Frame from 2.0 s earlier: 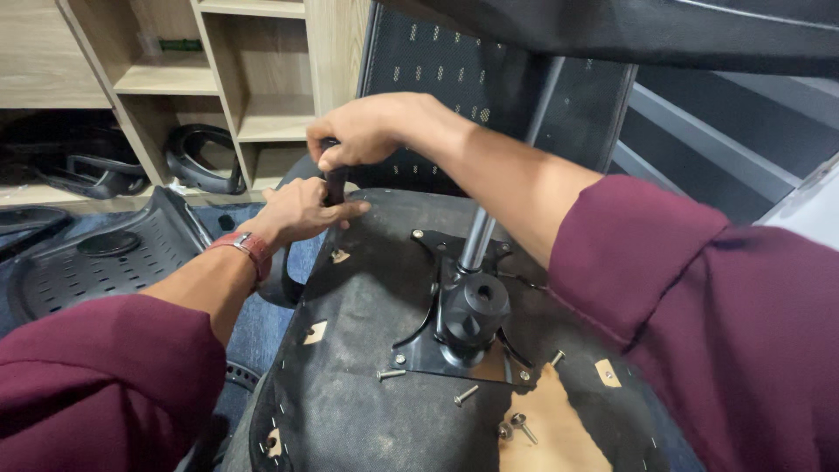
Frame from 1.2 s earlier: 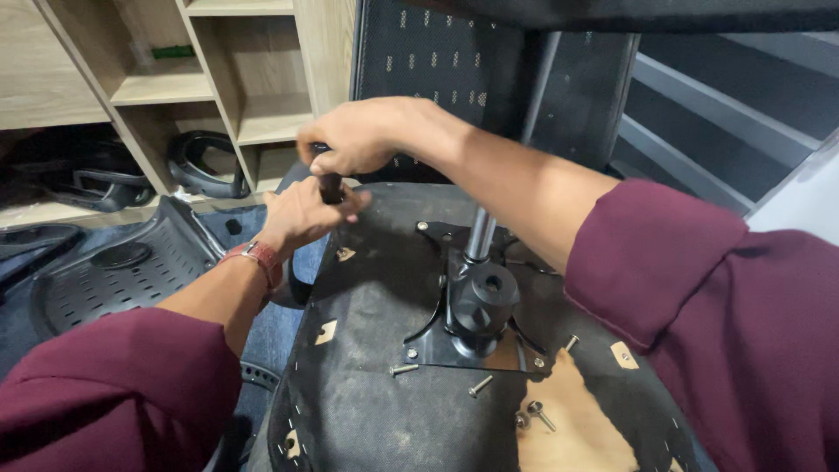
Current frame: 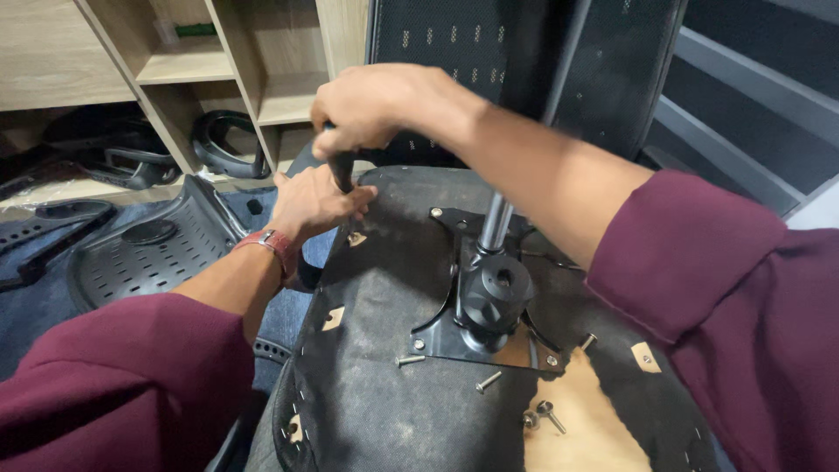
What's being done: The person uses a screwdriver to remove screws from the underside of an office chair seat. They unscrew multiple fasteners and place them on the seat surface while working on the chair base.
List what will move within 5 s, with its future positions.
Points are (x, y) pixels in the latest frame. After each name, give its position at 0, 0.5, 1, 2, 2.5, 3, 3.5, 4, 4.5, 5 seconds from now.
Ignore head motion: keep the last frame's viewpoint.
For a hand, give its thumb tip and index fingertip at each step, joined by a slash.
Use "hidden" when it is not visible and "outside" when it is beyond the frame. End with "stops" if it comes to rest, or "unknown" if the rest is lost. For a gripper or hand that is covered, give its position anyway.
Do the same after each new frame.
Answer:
left hand: (371, 193)/(355, 214) (374, 192)/(357, 212) (373, 187)/(355, 211) (375, 186)/(355, 212) (375, 182)/(364, 182) (374, 185)/(366, 178) (370, 183)/(360, 182) (378, 185)/(363, 194) (380, 189)/(366, 190) (377, 179)/(371, 184)
right hand: (321, 154)/(338, 137) (338, 166)/(321, 154) (313, 157)/(323, 126) (321, 156)/(334, 134) (344, 150)/(341, 130) (340, 142)/(327, 133) (314, 111)/(345, 106) (313, 124)/(348, 113) (332, 144)/(326, 119) (336, 142)/(317, 119)

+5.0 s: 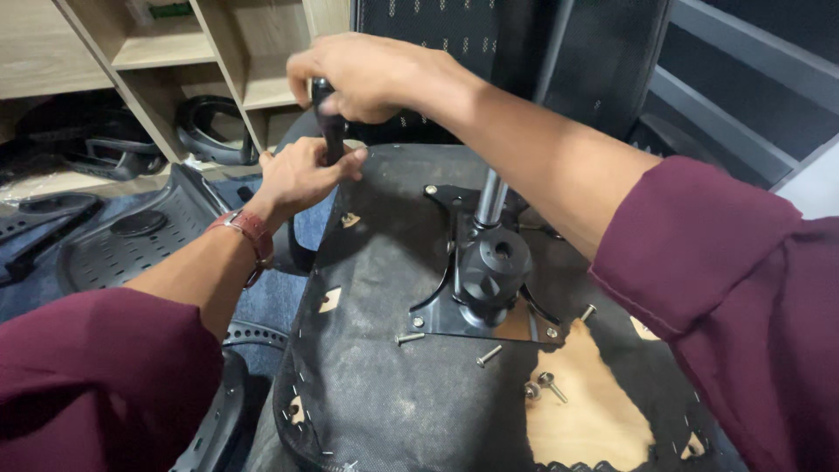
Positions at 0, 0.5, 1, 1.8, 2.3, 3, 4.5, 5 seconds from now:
left hand: (363, 156)/(358, 163) (361, 156)/(350, 173) (366, 160)/(352, 174) (365, 161)/(354, 176) (365, 157)/(348, 178) (365, 155)/(351, 175) (356, 150)/(341, 169) (352, 152)/(345, 154)
right hand: (318, 117)/(297, 93) (291, 86)/(335, 70) (301, 103)/(323, 88) (305, 130)/(285, 105) (300, 101)/(335, 74) (290, 102)/(326, 75) (340, 100)/(302, 89) (294, 93)/(314, 64)

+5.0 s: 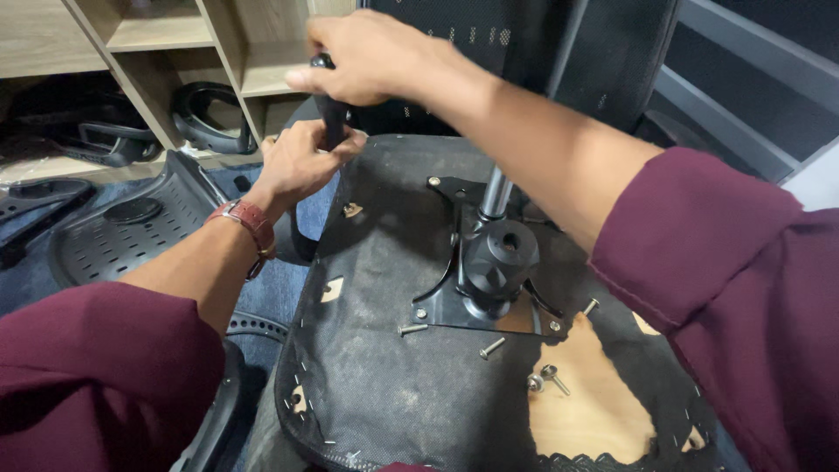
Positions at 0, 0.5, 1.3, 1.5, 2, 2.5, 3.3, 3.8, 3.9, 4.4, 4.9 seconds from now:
black-handled screwdriver: (334, 127) (341, 125) (335, 127) (338, 126) (338, 133) (340, 136) (351, 132) (348, 137) (346, 144) (348, 144) (339, 144)
left hand: (362, 143)/(355, 146) (365, 145)/(359, 144) (363, 147)/(356, 150) (362, 145)/(358, 149) (366, 148)/(361, 155) (369, 151)/(362, 158) (355, 157)/(358, 150) (357, 172)/(353, 165) (360, 171)/(356, 165) (364, 171)/(327, 178) (360, 171)/(352, 167)
right hand: (306, 82)/(326, 53) (310, 74)/(326, 57) (306, 85)/(317, 55) (305, 81)/(323, 52) (300, 77)/(335, 72) (308, 105)/(321, 87) (319, 81)/(379, 103) (319, 114)/(368, 102) (344, 136)/(327, 110) (343, 142)/(334, 125) (333, 143)/(309, 121)

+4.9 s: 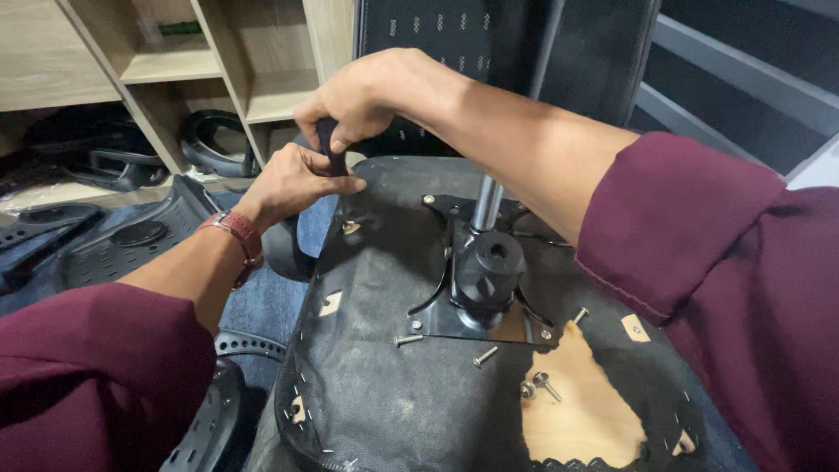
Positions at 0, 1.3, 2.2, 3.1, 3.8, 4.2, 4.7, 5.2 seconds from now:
black-handled screwdriver: (337, 161) (324, 160) (355, 154) (338, 160) stops
left hand: (357, 187)/(349, 183) (360, 175)/(347, 163) (360, 172)/(348, 150) (355, 185)/(356, 175) (355, 182)/(351, 177) (354, 192)/(338, 191) (350, 193)/(343, 190) (350, 193)/(335, 192)
right hand: (332, 161)/(309, 140) (272, 138)/(321, 118) (329, 119)/(372, 111) (315, 145)/(297, 129) (331, 140)/(329, 119) (331, 133)/(335, 110) (329, 143)/(313, 132) (334, 133)/(316, 125)

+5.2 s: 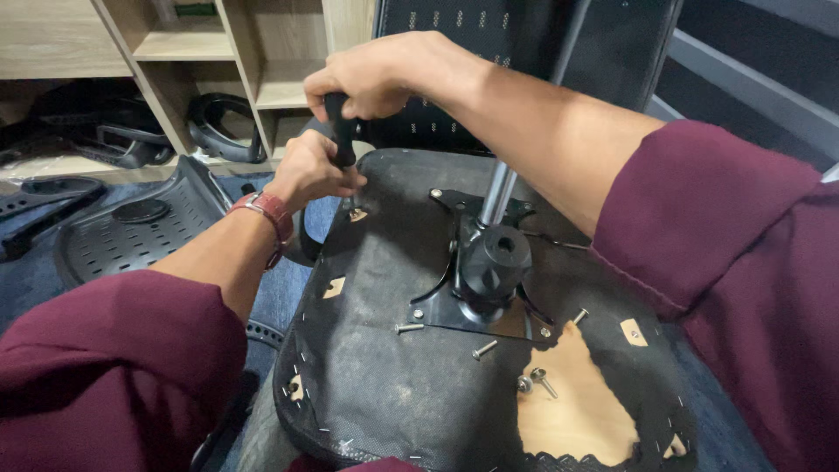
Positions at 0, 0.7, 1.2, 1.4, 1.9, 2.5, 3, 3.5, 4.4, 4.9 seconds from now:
left hand: (359, 181)/(344, 179) (354, 184)/(349, 163) (350, 164)/(350, 159) (350, 165)/(354, 152) (356, 155)/(329, 163) (357, 163)/(355, 158) (362, 160)/(336, 173) (360, 162)/(356, 159) (361, 160)/(359, 165) (361, 157)/(350, 169)
right hand: (346, 118)/(328, 109) (311, 140)/(300, 90) (351, 120)/(323, 111) (311, 87)/(347, 81) (329, 95)/(364, 84) (315, 99)/(358, 88) (306, 98)/(349, 94) (315, 102)/(333, 82) (367, 125)/(333, 128) (309, 112)/(322, 89)

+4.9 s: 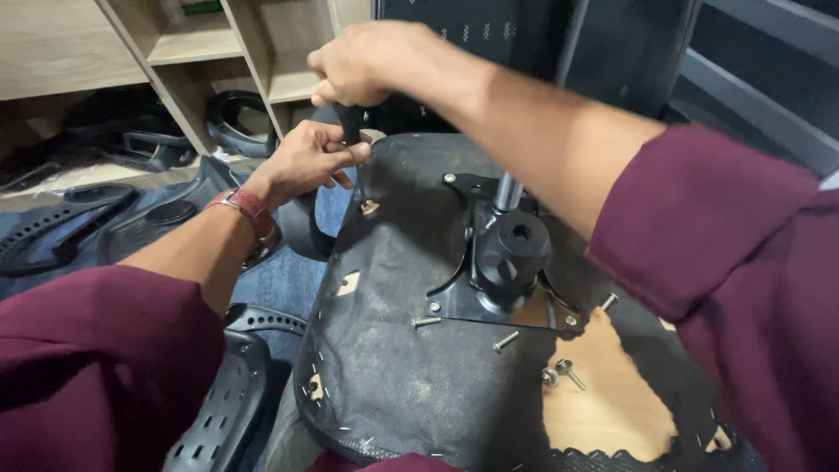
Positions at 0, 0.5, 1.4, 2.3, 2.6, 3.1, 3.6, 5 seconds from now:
black-handled screwdriver: (351, 132) (354, 136) (340, 141) (343, 155) (342, 140) (345, 139) (344, 142) (337, 135)
left hand: (368, 149)/(359, 162) (374, 155)/(364, 164) (374, 148)/(360, 163) (366, 154)/(364, 159) (381, 155)/(357, 165) (381, 153)/(371, 144) (379, 147)/(369, 159) (375, 154)/(363, 160)
right hand: (312, 106)/(325, 80) (314, 102)/(331, 58) (280, 93)/(338, 90) (287, 84)/(345, 79) (314, 110)/(313, 99) (296, 94)/(324, 81) (297, 104)/(313, 55) (316, 107)/(316, 104)

